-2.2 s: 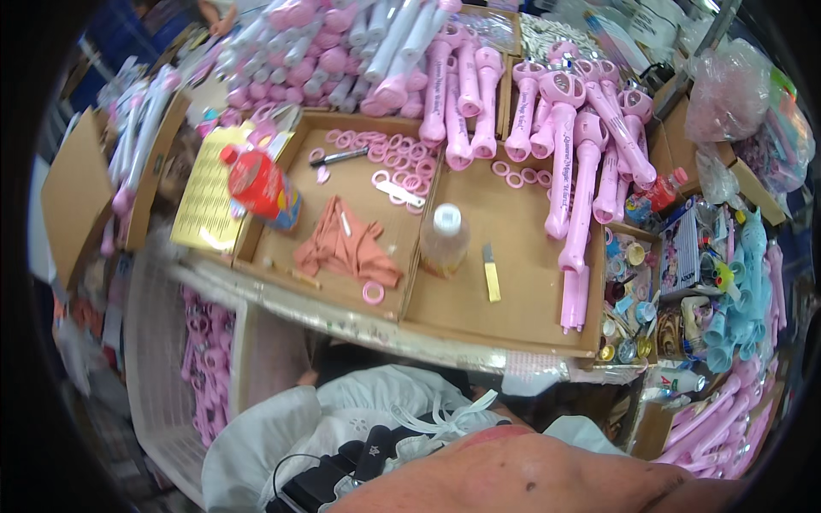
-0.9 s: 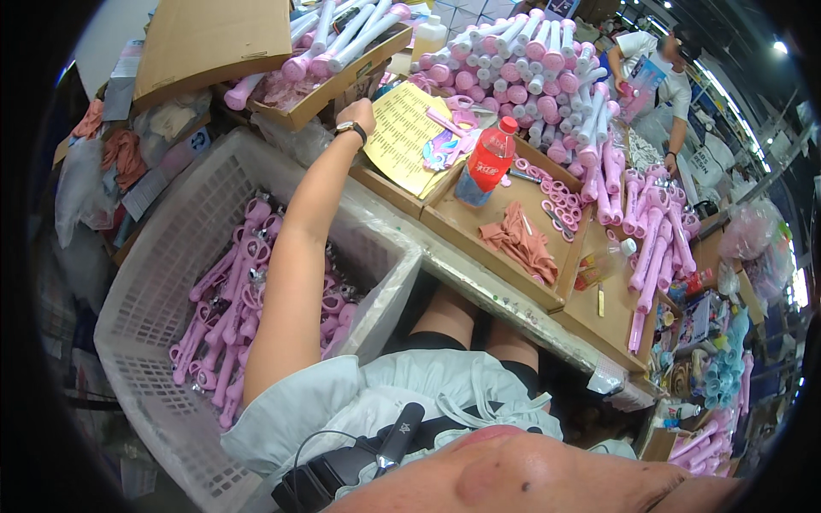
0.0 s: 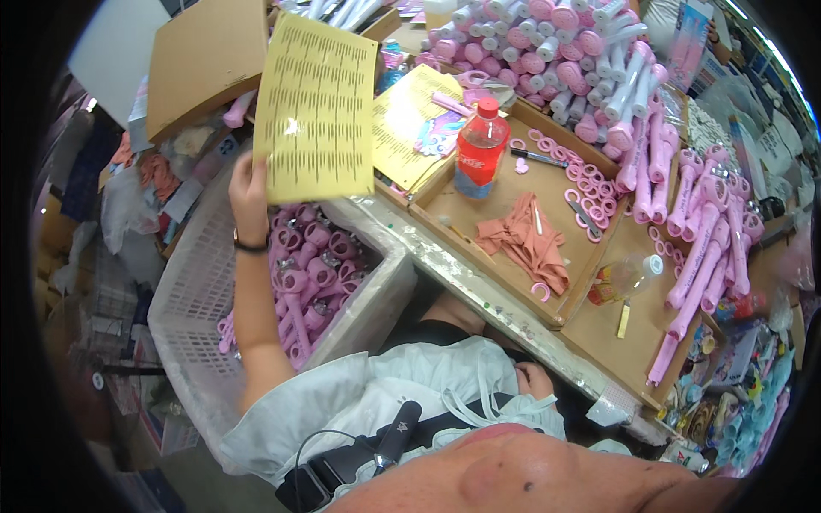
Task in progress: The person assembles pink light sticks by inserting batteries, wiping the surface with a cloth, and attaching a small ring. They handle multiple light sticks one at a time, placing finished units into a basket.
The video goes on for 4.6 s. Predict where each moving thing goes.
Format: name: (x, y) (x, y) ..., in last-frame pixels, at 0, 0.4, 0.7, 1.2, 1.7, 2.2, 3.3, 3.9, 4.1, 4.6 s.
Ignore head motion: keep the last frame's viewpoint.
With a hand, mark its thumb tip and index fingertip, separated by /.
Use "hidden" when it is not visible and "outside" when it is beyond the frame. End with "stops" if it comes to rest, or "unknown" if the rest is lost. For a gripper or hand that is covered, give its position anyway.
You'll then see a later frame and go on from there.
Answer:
yellow label sheet: (317, 113) (386, 234) (502, 270) (521, 344) (506, 328) (531, 329) (529, 297) (522, 322) (521, 323) (510, 319)
left hand: (265, 158)/(267, 152) (330, 314)/(330, 302) (416, 317)/(416, 280) (458, 296)/(465, 262) (443, 280)/(453, 266) (460, 278)/(454, 245) (464, 343)/(481, 304) (473, 363)/(479, 300) (470, 362)/(478, 307) (458, 346)/(464, 318)
right hand: (521, 372)/(520, 366) (493, 306)/(506, 262) (566, 297)/(574, 263) (559, 315)/(551, 291) (600, 353)/(604, 331) (600, 352)/(605, 334) (582, 351)/(591, 324) (582, 370)/(604, 327) (583, 369)/(606, 328) (568, 365)/(583, 352)

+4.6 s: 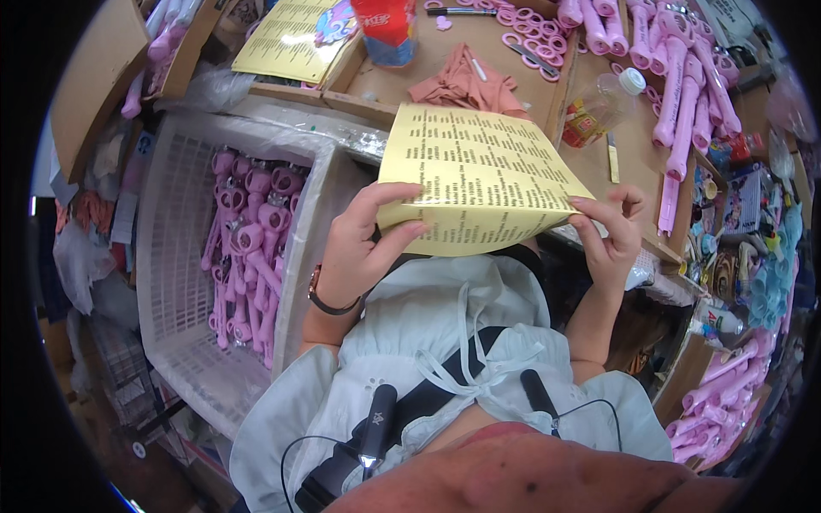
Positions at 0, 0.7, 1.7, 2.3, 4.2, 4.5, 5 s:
yellow label sheet: (477, 180) (468, 183) (372, 195) (370, 193) (603, 167) stops
blade with yellow handle: (612, 160) (612, 160) (639, 165) (533, 198) (542, 205) stops
pink light stick: (671, 81) (671, 81) (671, 81) (671, 81) (673, 22) (641, 4) (630, 0)
pink light stick: (685, 118) (685, 118) (685, 118) (685, 118) hidden hidden (690, 83)
left hand: (420, 228)/(414, 189) (413, 237)/(428, 218) (242, 186)/(261, 179) (242, 187)/(262, 180) (588, 109)/(592, 102) stops
right hand: (568, 220)/(581, 199) (531, 266)/(542, 248) (640, 187)/(638, 176) (549, 201)/(567, 183) (662, 69)/(680, 45) (633, 16)/(644, 4) (663, 88)/(676, 77)

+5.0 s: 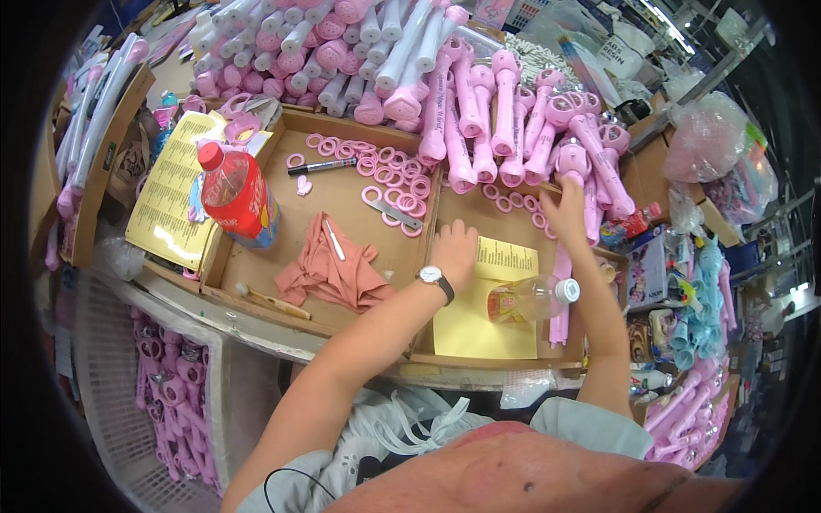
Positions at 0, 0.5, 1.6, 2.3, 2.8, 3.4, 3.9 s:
pink light stick: (572, 180) (577, 198) (532, 104) stops
pink light stick: hidden hidden (544, 134) (566, 172) (568, 202) (585, 117) (559, 123)
left hand: (462, 250)/(466, 239) (462, 246)/(467, 233) (454, 248)/(459, 238) (460, 240)/(467, 226) (477, 284)/(486, 256) stops
right hand: (543, 193)/(557, 176) (567, 249)/(584, 219) (552, 139)/(562, 130) (566, 192)/(570, 170) (550, 250)/(568, 225) (570, 157)/(586, 133) (557, 154)/(551, 155)

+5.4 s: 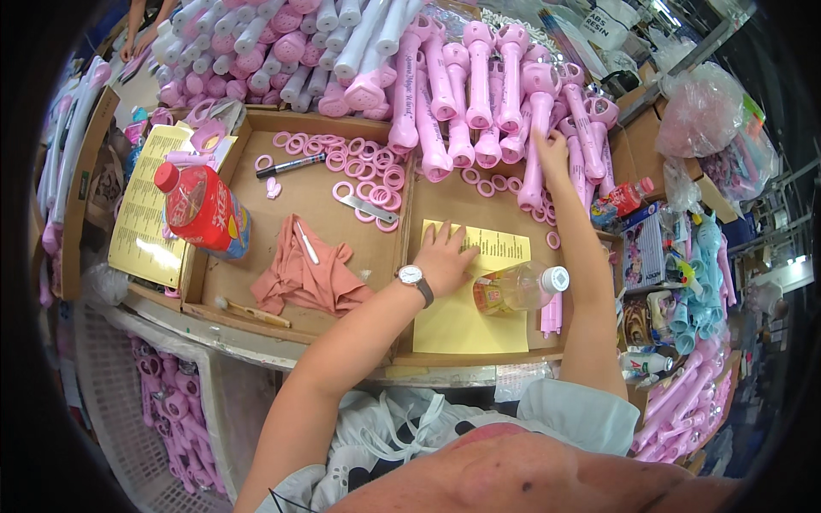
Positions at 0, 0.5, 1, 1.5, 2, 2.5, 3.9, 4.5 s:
clear bottle with white cap: (517, 287) (517, 287) (517, 287) (516, 280) (555, 215) (564, 207) (551, 220) (551, 220)
pink light stick: (538, 135) (553, 109) (549, 104) (550, 113) stops
pink light stick with silver crown: hidden hidden hidden hidden hidden hidden (128, 437) (246, 363)
small thin silver blade: (307, 244) (307, 244) (307, 244) (307, 244) (307, 244) hidden (311, 238) (333, 232)
left hand: (466, 277)/(476, 248) (465, 276)/(477, 248) (464, 276)/(475, 248) (460, 278)/(465, 240) (462, 273)/(465, 237) (286, 444)/(283, 433) (158, 463)/(151, 445) (275, 415)/(253, 390)
right hand: (532, 132)/(551, 133) (545, 117)/(562, 102) (554, 121)/(559, 114) (498, 295)/(537, 255) (535, 214)/(574, 206) (552, 197)/(564, 204) (309, 243)/(319, 229) (341, 237)/(351, 223)

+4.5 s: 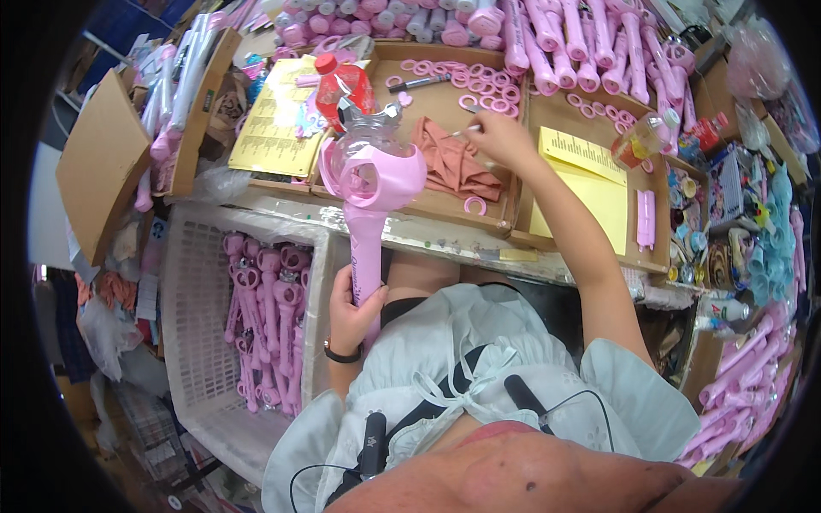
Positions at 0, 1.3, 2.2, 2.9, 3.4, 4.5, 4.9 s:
pink light stick with silver crown: (367, 237) (446, 202) (449, 227) (373, 240) (352, 268) (345, 284) (341, 264)
salmon cloth: (452, 162) (459, 178) (455, 231) (472, 265) (470, 294) (460, 309) (485, 283)
small thin silver blade: (459, 132) (571, 227) stops
left hand: (384, 290)/(367, 266) (453, 256)/(426, 211) (436, 265)/(435, 232) (331, 217)/(326, 199) (269, 281)/(300, 217) (260, 284)/(281, 211) (260, 274)/(291, 222)
right hand: (467, 137)/(474, 129) (453, 163)/(451, 148) (433, 237)/(426, 216) (435, 300)/(429, 287) (460, 332)/(453, 332) (486, 324)/(430, 307) (459, 325)/(445, 292)

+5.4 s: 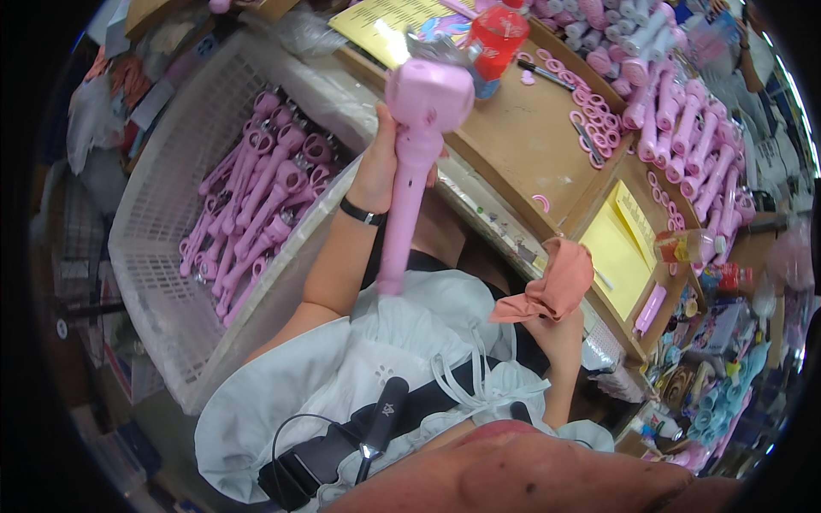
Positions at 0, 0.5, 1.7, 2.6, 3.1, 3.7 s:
pink light stick with silver crown: (413, 173) (476, 234) (499, 240) (463, 239) (449, 167) (485, 215)
salmon cloth: (552, 285) (474, 202) (553, 269) (526, 257) (547, 136) (553, 145)
left hand: (374, 105)/(436, 125) (502, 224)/(512, 179) (497, 277)/(487, 171) (455, 185)/(496, 199) (409, 128)/(476, 132) (470, 154)/(441, 106)
right hand: (520, 304)/(531, 292) (488, 213)/(503, 188) (547, 226)/(561, 215) (529, 216)/(555, 197) (558, 158)/(595, 134) (472, 299)/(485, 271)

